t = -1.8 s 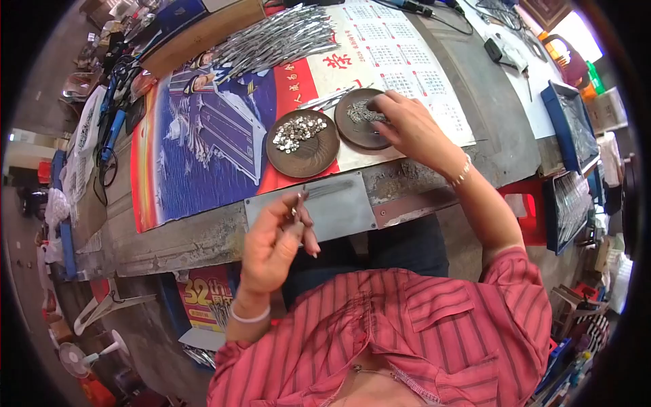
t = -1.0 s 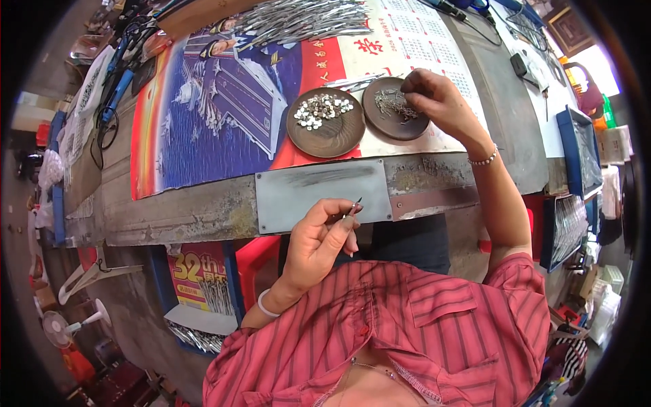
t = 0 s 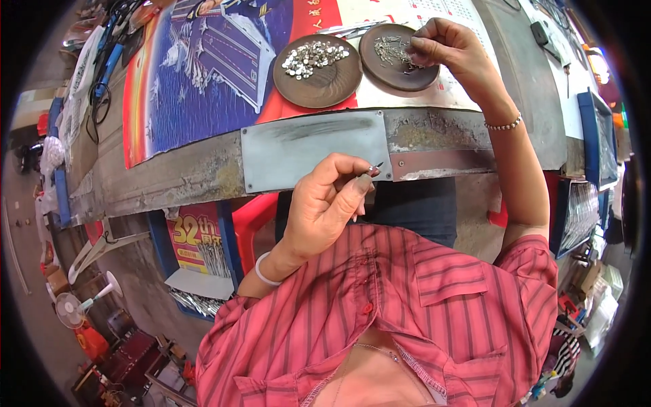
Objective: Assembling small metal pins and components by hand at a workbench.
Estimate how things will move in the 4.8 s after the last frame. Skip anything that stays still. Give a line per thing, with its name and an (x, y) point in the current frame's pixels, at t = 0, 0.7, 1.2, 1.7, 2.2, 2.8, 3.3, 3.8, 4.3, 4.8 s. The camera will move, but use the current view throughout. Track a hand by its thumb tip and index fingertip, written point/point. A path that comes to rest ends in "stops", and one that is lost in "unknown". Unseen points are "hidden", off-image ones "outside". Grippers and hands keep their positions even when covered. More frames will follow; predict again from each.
slim pointed metal rod: (370, 172) (373, 190) (370, 201) (356, 182) (332, 158) (304, 165) (307, 165) (361, 162) (374, 171) (366, 165)
tiny metal pin: (410, 43) (376, 185) hidden hidden hidden hidden hidden hidden hidden hidden
small round silver nut: hidden hidden hidden hidden hidden hidden hidden (367, 177) (378, 173) (370, 162)
left hand: (361, 180)/(369, 170) (352, 191)/(356, 187) (355, 199)/(357, 193) (346, 190)/(345, 181) (317, 166)/(322, 152) (298, 174)/(299, 161) (304, 176)/(305, 159) (352, 173)/(362, 149) (368, 191)/(374, 165) (361, 188)/(358, 161)
right hand: (416, 40)/(415, 43) (377, 177)/(384, 178) (386, 200)/(387, 185) (370, 192)/(373, 186) (345, 101)/(346, 92) (338, 94)/(339, 93) (344, 92)/(345, 85) (373, 184)/(377, 171) (377, 182)/(389, 169) (365, 168)/(373, 159)

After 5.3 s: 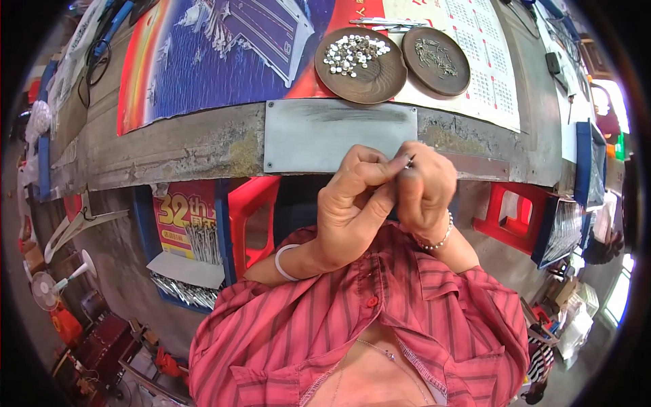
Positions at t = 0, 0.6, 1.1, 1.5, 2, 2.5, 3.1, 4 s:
slim pointed metal rod: (409, 163) (392, 165) (393, 159) (377, 151) (390, 124) (362, 124) (377, 124) (394, 189)
small round silver nut: (411, 165) (394, 164) (394, 159) (382, 147) hidden hidden hidden (395, 191)
left hand: (393, 189)/(401, 163) (383, 187)/(378, 164) (381, 177)/(386, 151) (368, 157)/(374, 140) (369, 127)/(388, 122) (340, 130)/(364, 120) (361, 136)/(376, 122) (381, 215)/(376, 178)
right hand: (381, 176)/(401, 179) (377, 188)/(427, 133) (424, 126)/(473, 107) (466, 149)/(468, 150) (456, 150)/(462, 152) (453, 147)/(460, 153) (420, 166)/(428, 161) (385, 199)/(402, 194)

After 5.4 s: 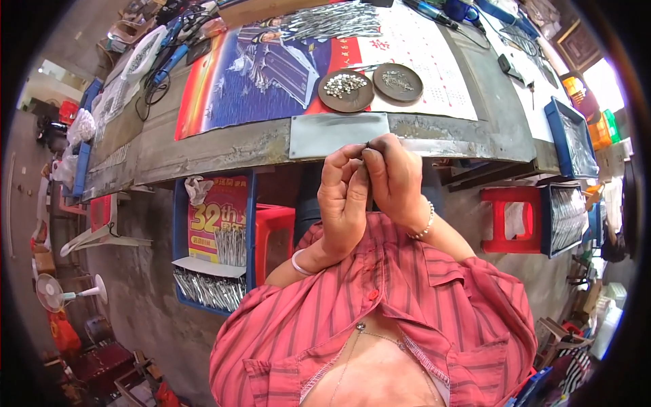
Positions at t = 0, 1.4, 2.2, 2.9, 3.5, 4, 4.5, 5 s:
slim pointed metal rod: (366, 151) (372, 125) (359, 147) (280, 176) hidden hidden hidden hidden
slim pointed metal rod: hidden hidden hidden hidden hidden (370, 63) (370, 56) (351, 116)
small round silver nut: hidden (376, 120) (363, 140) hidden hidden hidden hidden hidden
left hand: (362, 173)/(357, 146) (368, 136)/(367, 119) (356, 153)/(354, 132) (278, 190)/(276, 180) (229, 209)/(229, 203) (361, 59)/(366, 55) (360, 57)/(368, 51) (348, 119)/(355, 106)
right hand: (363, 151)/(370, 154) (369, 134)/(375, 129) (381, 130)/(372, 132) (347, 148)/(348, 151) (379, 133)/(377, 133) (414, 130)/(415, 129) (406, 133)/(409, 128) (414, 90)/(417, 84)

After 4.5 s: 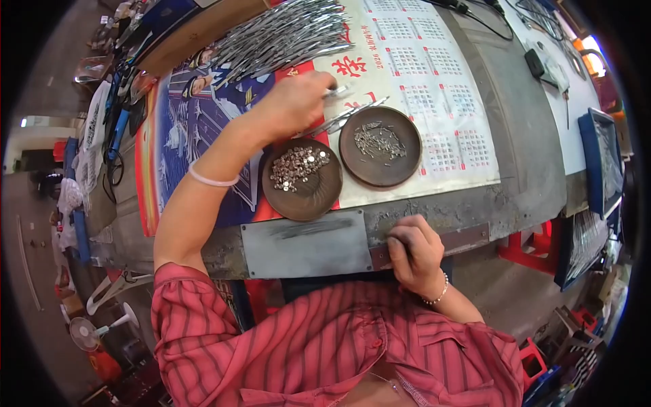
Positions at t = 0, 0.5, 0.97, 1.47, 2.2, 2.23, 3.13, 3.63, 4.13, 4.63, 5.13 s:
slim pointed metal rod: (336, 93) (304, 249) (333, 282) (347, 268) (351, 272) (343, 271) (365, 277) (356, 294) (367, 299) (348, 290) (330, 281)
left hand: (321, 99)/(332, 84) (299, 258)/(307, 230) (332, 293)/(342, 281) (343, 281)/(353, 264) (342, 282)/(350, 267) (338, 280)/(345, 265) (352, 288)/(361, 275) (344, 303)/(345, 294) (362, 306)/(355, 299) (359, 312)/(351, 303) (321, 276)/(317, 271)
right hand: (390, 238)/(394, 233) (407, 156)/(412, 145) (393, 132)/(402, 127) (400, 124)/(404, 121) (390, 123)/(385, 117) (384, 124)/(379, 118) (408, 126)/(406, 119) (387, 173)/(382, 162) (368, 298)/(359, 288) (375, 309)/(365, 303) (333, 291)/(328, 286)

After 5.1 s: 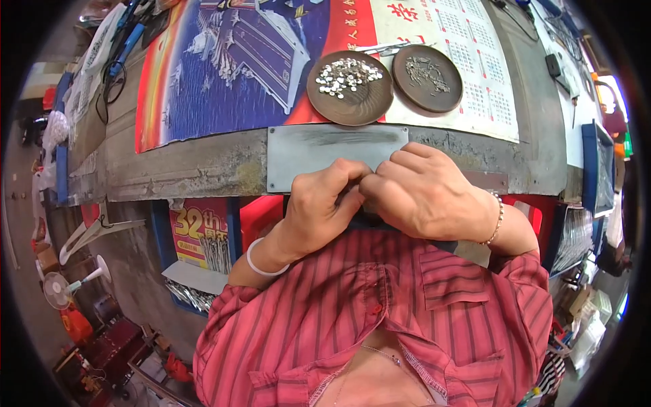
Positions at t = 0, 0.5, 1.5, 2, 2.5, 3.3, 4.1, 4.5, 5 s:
slim pointed metal rod: (375, 193) (353, 182) (387, 163) (410, 193) (406, 177) (403, 188) (387, 183) (378, 159) (380, 141)
small round silver nut: hidden hidden (391, 164) (415, 192) (409, 179) (405, 191) (389, 166) (382, 156) hidden
left hand: (364, 188)/(365, 176) (349, 190)/(354, 173) (380, 178)/(388, 153) (401, 210)/(412, 185) (397, 203)/(403, 176) (392, 210)/(401, 186) (382, 195)/(386, 176) (366, 165)/(374, 148) (372, 148)/(385, 139)
right hand: (382, 200)/(382, 190) (373, 100)/(369, 91) (393, 176)/(404, 166) (416, 194)/(420, 182) (402, 185)/(413, 176) (448, 131)/(447, 128) (390, 169)/(437, 129) (453, 154)/(459, 155) (441, 161)/(448, 162)

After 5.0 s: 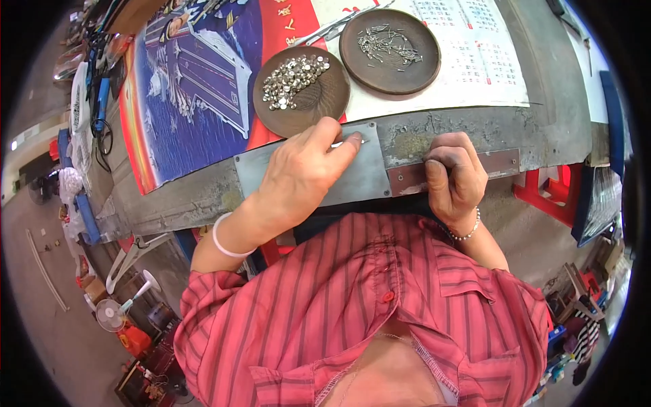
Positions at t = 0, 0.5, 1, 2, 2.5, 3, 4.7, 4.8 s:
slim pointed metal rod: (348, 142) (333, 153) (341, 152) (345, 265) (352, 251) (354, 221) (357, 227) (352, 223)
left hand: (340, 153)/(352, 140) (309, 171)/(326, 154) (326, 173)/(337, 151) (344, 274)/(332, 251) (357, 260)/(348, 234) (354, 240)/(347, 217) (356, 239)/(345, 213) (354, 237)/(343, 209)
right hand: (421, 157)/(431, 155) (418, 156)/(429, 155) (416, 151)/(427, 153) (341, 269)/(349, 261) (350, 248)/(368, 257) (346, 223)/(360, 219) (376, 211)/(369, 211) (373, 215)/(368, 215)

